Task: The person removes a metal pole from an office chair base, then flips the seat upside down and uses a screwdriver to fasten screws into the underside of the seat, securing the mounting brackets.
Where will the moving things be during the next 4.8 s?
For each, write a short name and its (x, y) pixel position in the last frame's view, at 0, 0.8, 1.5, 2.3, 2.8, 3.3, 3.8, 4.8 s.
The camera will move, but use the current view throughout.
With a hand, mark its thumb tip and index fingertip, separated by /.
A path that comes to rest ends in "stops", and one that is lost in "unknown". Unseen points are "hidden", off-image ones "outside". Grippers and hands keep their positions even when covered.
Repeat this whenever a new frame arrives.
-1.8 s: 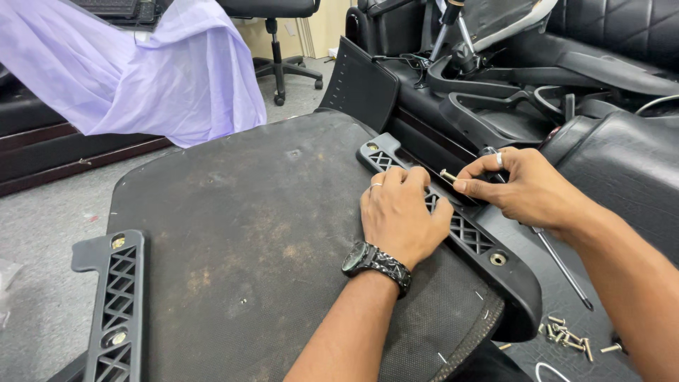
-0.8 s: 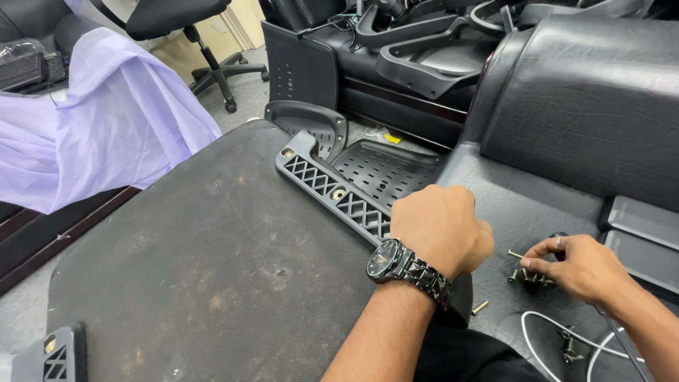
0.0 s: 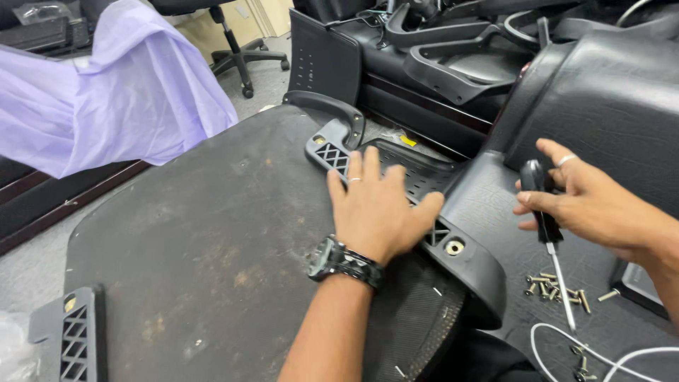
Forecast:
black-handled screwdriver: (548, 236) (336, 61) (320, 59) (316, 61) (323, 59) (310, 62) (313, 59) (308, 64)
left hand: (443, 199)/(397, 168) (372, 174)/(326, 145) (369, 175)/(343, 149) (369, 175)/(349, 148) (370, 174)/(350, 149) (370, 174)/(348, 148) (367, 173)/(345, 149) (393, 178)/(332, 148)
right hand: (526, 199)/(550, 148) (333, 39)/outside (305, 45)/outside (299, 17)/outside (315, 9)/outside (289, 12)/outside (298, 8)/outside (290, 6)/outside

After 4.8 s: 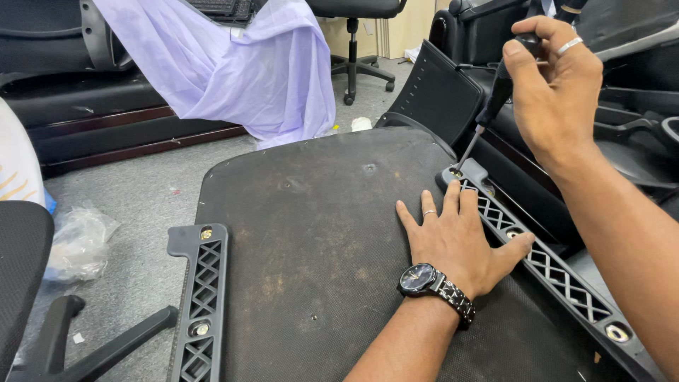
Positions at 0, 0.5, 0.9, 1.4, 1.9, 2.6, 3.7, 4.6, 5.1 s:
left hand: (533, 242)/(463, 188) (528, 237)/(462, 187) (525, 233)/(462, 185) (539, 259)/(472, 192) (540, 259)/(477, 198) (540, 259)/(477, 201) (511, 252)/(480, 208) (510, 255)/(482, 209) (512, 249)/(481, 207)
right hand: (506, 50)/(512, 29) (510, 50)/(517, 30) (511, 47)/(516, 25) (506, 46)/(519, 34) (505, 45)/(520, 24) (506, 43)/(513, 29) (513, 59)/(527, 34) stops

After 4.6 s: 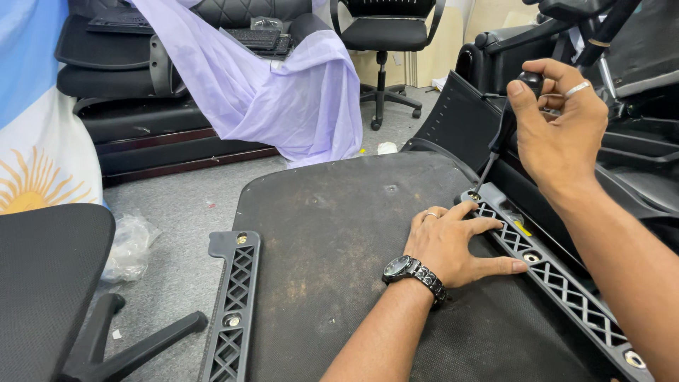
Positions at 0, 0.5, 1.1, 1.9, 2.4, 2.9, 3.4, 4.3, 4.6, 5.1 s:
black-handled screwdriver: (504, 132) (506, 132) (497, 127) (496, 130) (496, 126) (500, 124) (495, 124) stops
brass-coloured screw: (474, 196) (471, 195) (468, 194) (462, 193) stops
left hand: (524, 272)/(496, 227) (526, 266)/(495, 225) (528, 261)/(493, 223) (517, 251)/(483, 218) (520, 248)/(484, 216) (516, 246)/(484, 217) stops
right hand: (514, 83)/(526, 67) (517, 82)/(528, 65) (511, 81)/(511, 57) (504, 91)/(516, 66) (508, 83)/(518, 55) (512, 86)/(529, 53) (500, 89)/(519, 54) (522, 77)/(521, 49) (514, 76)/(513, 49) (505, 80)/(512, 50)

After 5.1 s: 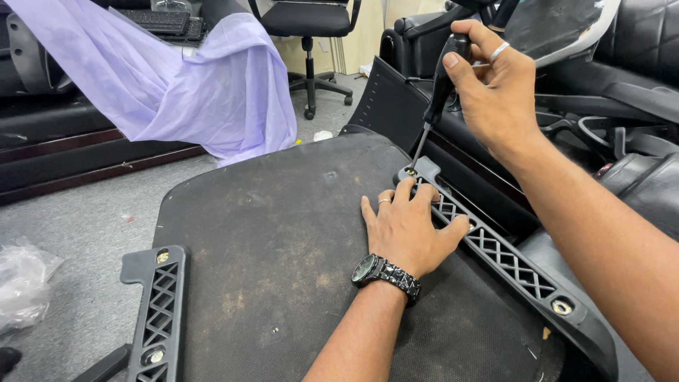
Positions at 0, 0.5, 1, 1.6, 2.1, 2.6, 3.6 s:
left hand: (464, 221)/(433, 199) (464, 221)/(433, 198) (464, 221)/(433, 197) (464, 221)/(433, 197) (463, 220)/(433, 197) (464, 219)/(434, 197) (459, 217)/(422, 182)

